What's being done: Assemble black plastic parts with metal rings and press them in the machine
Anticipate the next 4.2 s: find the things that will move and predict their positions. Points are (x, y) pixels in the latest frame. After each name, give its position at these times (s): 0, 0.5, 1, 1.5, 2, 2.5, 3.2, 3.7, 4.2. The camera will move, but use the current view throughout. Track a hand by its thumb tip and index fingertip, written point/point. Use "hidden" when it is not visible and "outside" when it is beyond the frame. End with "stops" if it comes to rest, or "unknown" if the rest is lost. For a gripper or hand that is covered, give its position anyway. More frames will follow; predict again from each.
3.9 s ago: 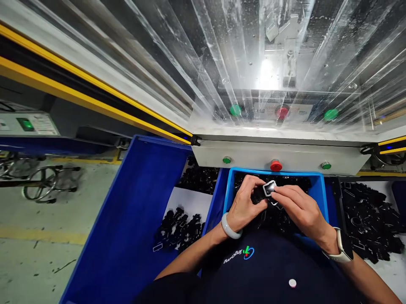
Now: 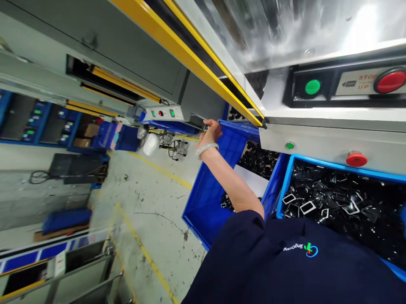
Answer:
black plastic part with metal ring: hidden hidden hidden hidden (297, 193) (315, 167) (357, 139) outside outside

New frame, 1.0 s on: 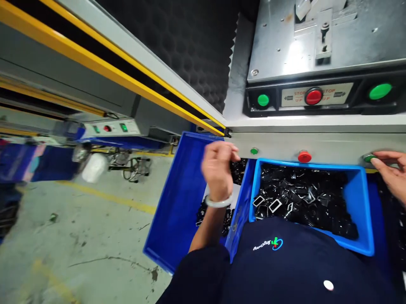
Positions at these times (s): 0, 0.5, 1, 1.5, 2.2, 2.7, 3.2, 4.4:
black plastic part with metal ring: hidden hidden (264, 193) (274, 167) (299, 140) outside outside outside
left hand: (219, 150)/(227, 149) (274, 177)/(273, 175) (259, 198)/(264, 193) (275, 170)/(276, 169) (296, 134)/(298, 134) outside (291, 28)/(287, 26) (283, 202)/(277, 196)
right hand: (369, 162)/(374, 153) (350, 170)/(352, 161) (287, 185)/(273, 177) (302, 180)/(299, 181) (307, 139)/(308, 143) outside outside (333, 182)/(323, 182)

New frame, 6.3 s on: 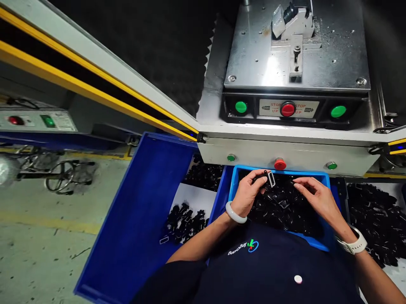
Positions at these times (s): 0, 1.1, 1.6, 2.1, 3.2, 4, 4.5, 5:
black plastic part with metal ring: (291, 13) outside hidden hidden hidden hidden hidden hidden
black plastic part with metal ring: (266, 179) (270, 9) (295, 7) (297, 9) (297, 9) (297, 9) (297, 9) outside
black plastic part with metal ring: hidden hidden hidden hidden hidden (275, 180) (277, 154) (267, 18)
left hand: (269, 178)/(269, 173) outside outside (271, 60)/(272, 54) (259, 198)/(263, 195) (269, 181)/(272, 175) (281, 156)/(282, 149) (264, 5)/(262, 10)
right hand: (295, 185)/(294, 183) outside unknown

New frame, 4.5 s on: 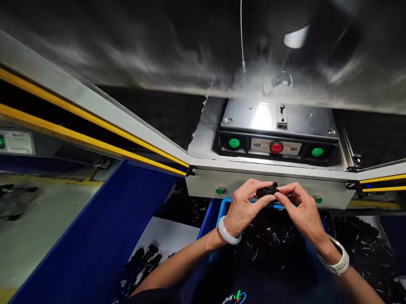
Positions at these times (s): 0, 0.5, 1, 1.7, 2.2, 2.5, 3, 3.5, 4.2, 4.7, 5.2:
black plastic part with metal ring: (279, 82) (283, 72) hidden hidden hidden hidden hidden hidden hidden hidden hidden
black plastic part with metal ring: (268, 191) (258, 84) (281, 78) (281, 78) (281, 78) (281, 78) (281, 78) (281, 78) (281, 78) (297, 99) hidden
black plastic part with metal ring: hidden hidden hidden hidden hidden hidden (246, 237) (271, 225) (265, 146) (272, 76) (285, 78)
left hand: (271, 194)/(272, 186) (256, 77)/(255, 79) (275, 85)/(272, 76) (222, 188)/(221, 177) (238, 233)/(235, 232) (229, 260)/(231, 249) (241, 233)/(239, 223) (268, 217)/(266, 214) (264, 145)/(262, 144) (272, 64)/(268, 66) (252, 127)/(252, 125)
right hand: (277, 192)/(277, 192) (275, 66)/(293, 66) (353, 231)/(356, 204) (317, 197)/(323, 197) (286, 217)/(292, 221) (288, 219)/(290, 217) (288, 220)/(289, 217) (276, 217)/(274, 216) (289, 108)/(291, 105) (292, 105)/(302, 94) (344, 223)/(343, 211)

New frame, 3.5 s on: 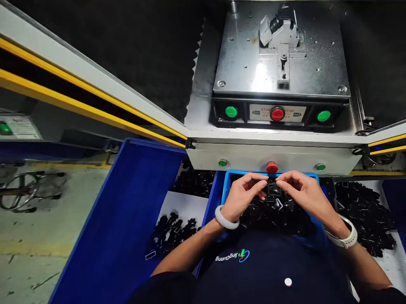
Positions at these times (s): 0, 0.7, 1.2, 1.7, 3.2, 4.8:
black plastic part with metal ring: (280, 19) (280, 19) (303, 41) hidden hidden hidden
black plastic part with metal ring: (273, 187) (262, 100) (270, 10) (288, 5) hidden (282, 4)
black plastic part with metal ring: hidden hidden hidden hidden (259, 201) (255, 55)
left hand: (270, 182)/(268, 180) (263, 106)/(261, 105) outside (248, 85)/(248, 84) (265, 208)/(265, 198) (252, 46)/(249, 47)
right hand: (278, 182)/(277, 182) (292, 53)/(295, 53) (296, 48)/(309, 35) (347, 186)/(346, 176) (295, 199)/(296, 198) outside/(304, 1)

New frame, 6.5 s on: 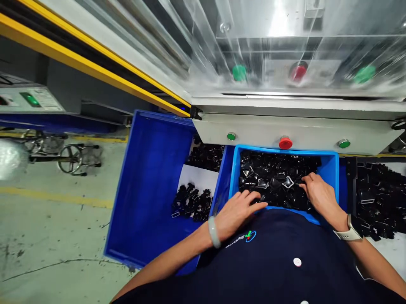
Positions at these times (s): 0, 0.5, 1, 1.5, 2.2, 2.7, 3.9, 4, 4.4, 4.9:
black plastic part with metal ring: hidden hidden (281, 158) (293, 145) outside outside hidden hidden hidden hidden
black plastic part with metal ring: hidden hidden hidden hidden hidden hidden hidden hidden (269, 163) (280, 161)
left hand: (253, 210)/(267, 203) (261, 201)/(267, 192) (270, 162)/(275, 154) (283, 147)/(295, 140) outside outside (266, 195)/(274, 201) (266, 189)/(273, 189) (262, 161)/(261, 158) (272, 157)/(277, 154)
right hand: (302, 184)/(303, 183) (303, 181)/(303, 182) (312, 164)/(312, 163) (304, 146)/(303, 147) outside (370, 174)/(378, 146) (296, 176)/(294, 179) (299, 174)/(297, 178) (312, 164)/(308, 162) (305, 164)/(300, 163)

